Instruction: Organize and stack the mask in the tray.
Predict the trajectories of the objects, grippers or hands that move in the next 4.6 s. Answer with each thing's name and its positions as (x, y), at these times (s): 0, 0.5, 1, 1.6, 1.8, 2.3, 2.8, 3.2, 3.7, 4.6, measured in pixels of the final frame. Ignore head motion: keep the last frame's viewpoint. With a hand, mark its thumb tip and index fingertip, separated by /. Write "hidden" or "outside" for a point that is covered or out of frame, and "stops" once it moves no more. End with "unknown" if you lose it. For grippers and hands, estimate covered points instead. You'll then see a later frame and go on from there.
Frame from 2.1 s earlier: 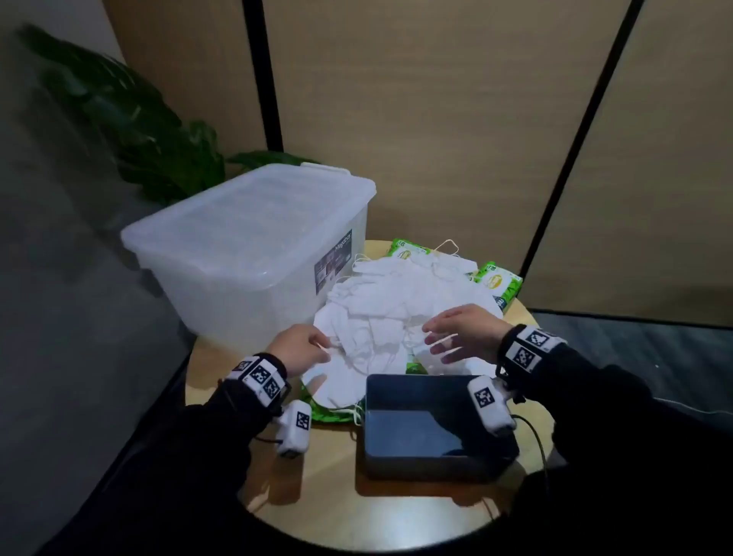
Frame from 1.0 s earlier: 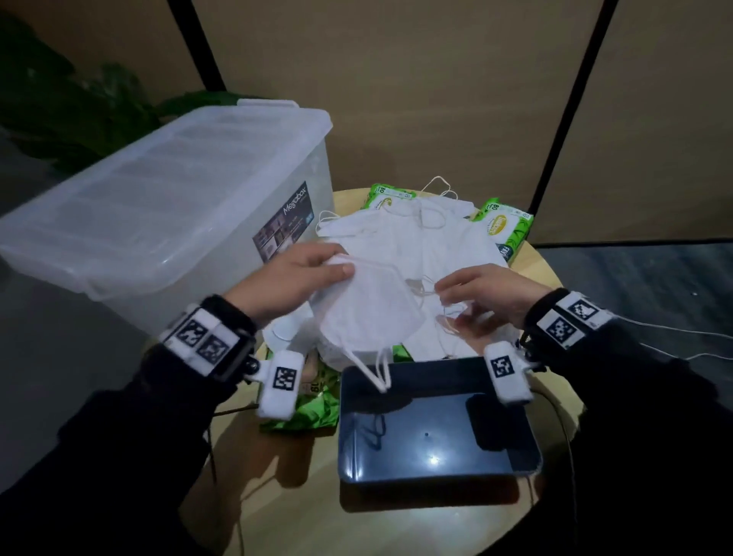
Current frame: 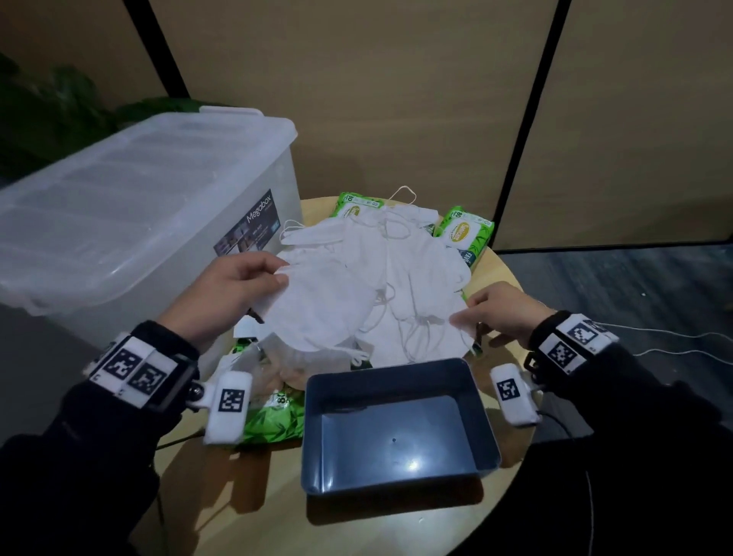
white folded mask: (318, 304) (295, 284) (309, 313) (294, 303) (269, 296) (304, 317) (346, 398) (352, 409) (352, 410) (329, 423)
white folded mask: (421, 336) (411, 280) hidden hidden hidden hidden hidden hidden hidden hidden
left hand: (284, 277)/(289, 281) (257, 251)/(279, 244) (281, 271)/(286, 275) (272, 262)/(265, 278) (249, 262)/(238, 277) (279, 293)/(274, 250) (324, 379)/(303, 375) (327, 395)/(312, 387) (322, 390)/(330, 380) (319, 368)/(325, 358)
right hand: (453, 325)/(473, 323) (419, 244)/(418, 248) (349, 281)/(340, 273) (336, 318)/(342, 328) (371, 271)/(373, 281) (346, 312)/(365, 323) (392, 366)/(408, 367) (398, 361)/(403, 357) (394, 360)/(385, 358) (400, 357)/(387, 340)

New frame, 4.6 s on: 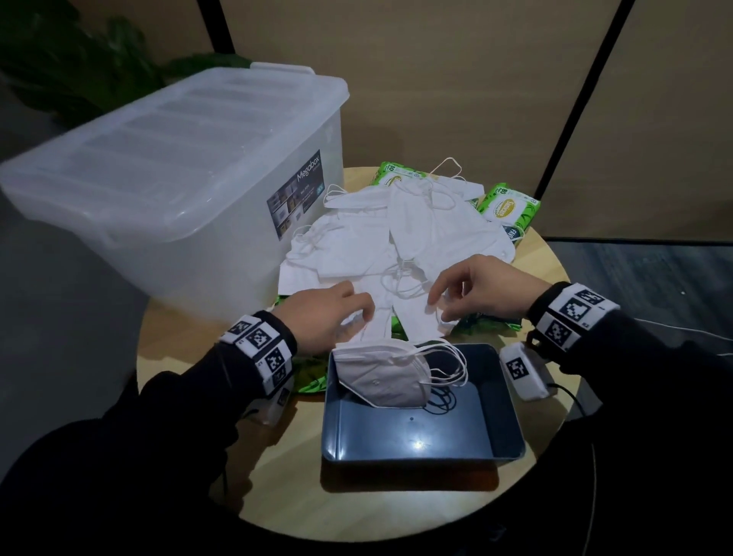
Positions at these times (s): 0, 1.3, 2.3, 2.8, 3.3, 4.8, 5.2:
white folded mask: (366, 321) (374, 279) (388, 214) (372, 258) (354, 277) (377, 382) (372, 382)
white folded mask: (421, 315) (423, 249) hidden hidden hidden hidden hidden
left hand: (361, 327)/(367, 318) (343, 249)/(343, 239) (434, 260)/(395, 225) (351, 255)/(350, 230) (339, 270)/(339, 242) (352, 371)/(353, 345) (321, 276)/(319, 275)
right hand: (443, 322)/(432, 304) (428, 221)/(434, 235) (407, 238)/(402, 228) (379, 279)/(422, 180) (425, 234)/(448, 252) (423, 322)/(427, 317) (416, 299)/(413, 293)

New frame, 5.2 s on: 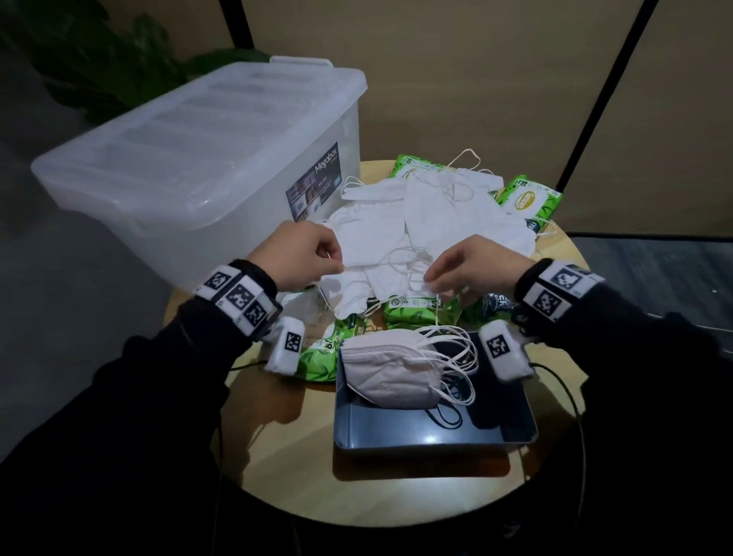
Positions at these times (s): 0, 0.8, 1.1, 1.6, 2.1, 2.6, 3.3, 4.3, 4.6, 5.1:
white folded mask: (349, 289) (365, 262) (352, 255) (353, 296) (356, 300) (346, 292) (336, 230) (377, 231) (359, 228) (383, 328)
white folded mask: hidden hidden hidden (424, 272) (422, 272) (413, 275) (410, 248) hidden hidden hidden
long flat white mask: (369, 235) (379, 215) (362, 180) (353, 201) (337, 211) stops
left hand: (340, 267)/(337, 266) (353, 231)/(351, 240) (323, 198)/(328, 201) (312, 235)/(316, 194) (326, 334)/(353, 269) (319, 239)/(335, 220) (321, 200)/(319, 179) (364, 199)/(366, 200) (339, 223)/(330, 215) (360, 301)/(364, 278)
right hand: (434, 291)/(431, 285) (467, 257)/(469, 231) (445, 277)/(451, 231) (459, 266)/(485, 251) (449, 278)/(436, 261) (439, 253)/(432, 250) (435, 246)/(429, 215) (394, 259)/(394, 263) (458, 215)/(464, 213) (412, 301)/(433, 306)

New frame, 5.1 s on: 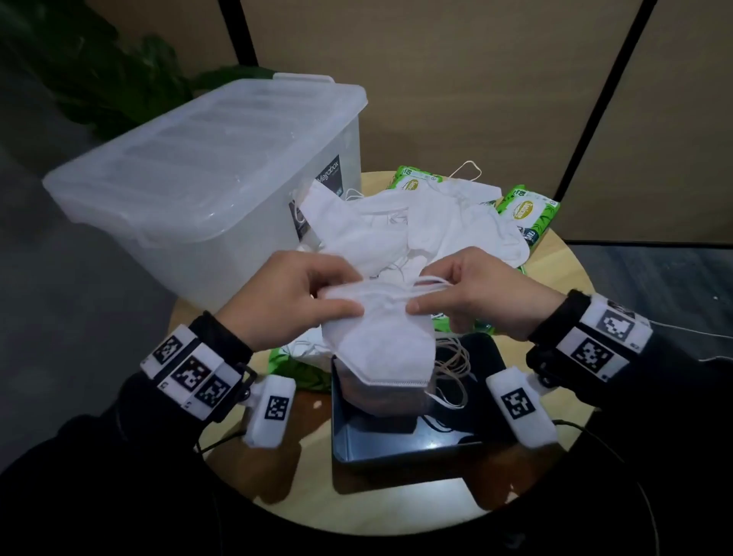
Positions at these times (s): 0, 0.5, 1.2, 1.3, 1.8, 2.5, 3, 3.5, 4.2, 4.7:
white folded mask: (384, 335) (390, 387) (403, 390) (405, 389) (412, 340) (388, 350) (410, 378) (411, 377) (408, 394) (408, 394)
white folded mask: hidden hidden hidden hidden hidden hidden hidden hidden (359, 259) (345, 238)
white folded mask: hidden hidden hidden hidden hidden hidden hidden hidden (489, 236) (478, 222)
left hand: (361, 309)/(365, 286) (377, 380)/(359, 345) (392, 358)/(400, 334) (399, 363)/(400, 336) (399, 333)/(400, 317) (394, 348)/(367, 322) (409, 382)/(403, 346) (405, 361)/(394, 349) (348, 323)/(358, 281) (334, 230)/(327, 229)
right hand: (412, 309)/(433, 313) (420, 353)/(420, 345) (427, 383)/(405, 339) (429, 385)/(406, 341) (435, 333)/(454, 329) (470, 285)/(498, 293) (457, 343)/(461, 340) (456, 337)/(473, 348) (516, 250)/(522, 252) (500, 213)/(512, 215)

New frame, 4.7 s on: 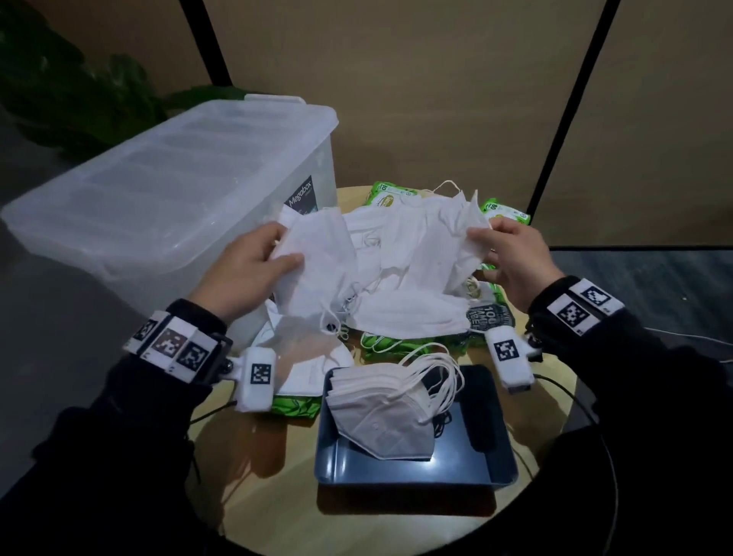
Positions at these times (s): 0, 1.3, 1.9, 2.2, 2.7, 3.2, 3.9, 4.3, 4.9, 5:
white folded mask: (315, 264) (309, 243) (357, 256) (316, 248) (358, 261) (340, 260) (385, 429) (386, 426) (379, 426) (379, 426)
white folded mask: (447, 243) (379, 248) hidden hidden hidden hidden hidden hidden hidden hidden
left hand: (303, 257)/(297, 256) (297, 234)/(303, 225) (331, 253)/(329, 244) (294, 250)/(277, 223) (330, 261)/(329, 244) (309, 269)/(319, 241) (363, 401)/(374, 389) (358, 408)/(363, 397) (429, 277)/(424, 265) (451, 283)/(452, 261)
right hand: (468, 234)/(479, 236) (400, 249)/(397, 246) (378, 260)/(370, 255) (385, 252)/(380, 274) (373, 292)/(391, 299) (418, 251)/(420, 253) (424, 400)/(435, 402) (415, 348)/(425, 356) (510, 246)/(521, 245) (505, 246)/(514, 251)

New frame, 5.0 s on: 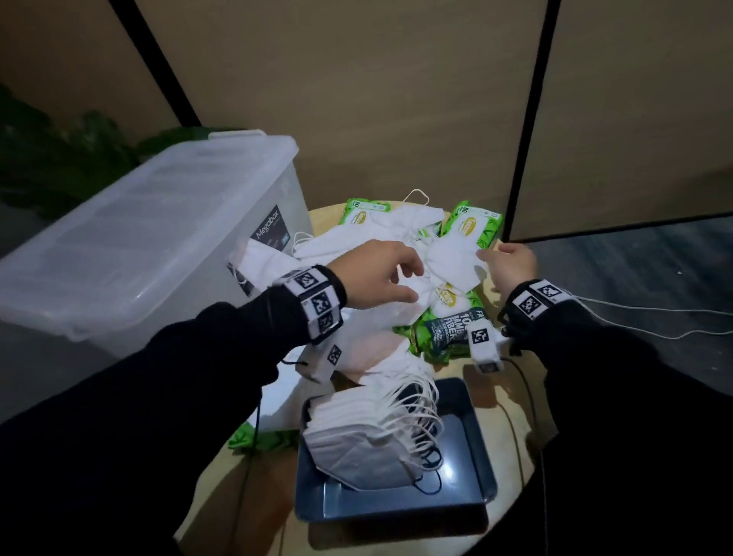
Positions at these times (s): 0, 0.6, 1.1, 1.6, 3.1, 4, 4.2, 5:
white folded mask: hidden (410, 273) (308, 282) (257, 283) (320, 296) (317, 343) (303, 352) (368, 469)
white folded mask: (456, 259) (466, 250) (436, 233) (372, 265) (359, 316) hidden hidden hidden
left hand: (418, 297)/(418, 275) (393, 276)/(414, 265) (267, 280)/(268, 240) (226, 250)/(212, 224) (291, 305)/(288, 315) (285, 332)/(290, 294) (277, 347)/(276, 332) (343, 451)/(340, 433)
right hand: (473, 251)/(484, 253) (478, 256)/(478, 256) (436, 250)/(436, 238) (385, 268)/(384, 261) (351, 289)/(350, 263) (356, 323)/(369, 338) (391, 277)/(410, 298) (411, 441)/(416, 429)

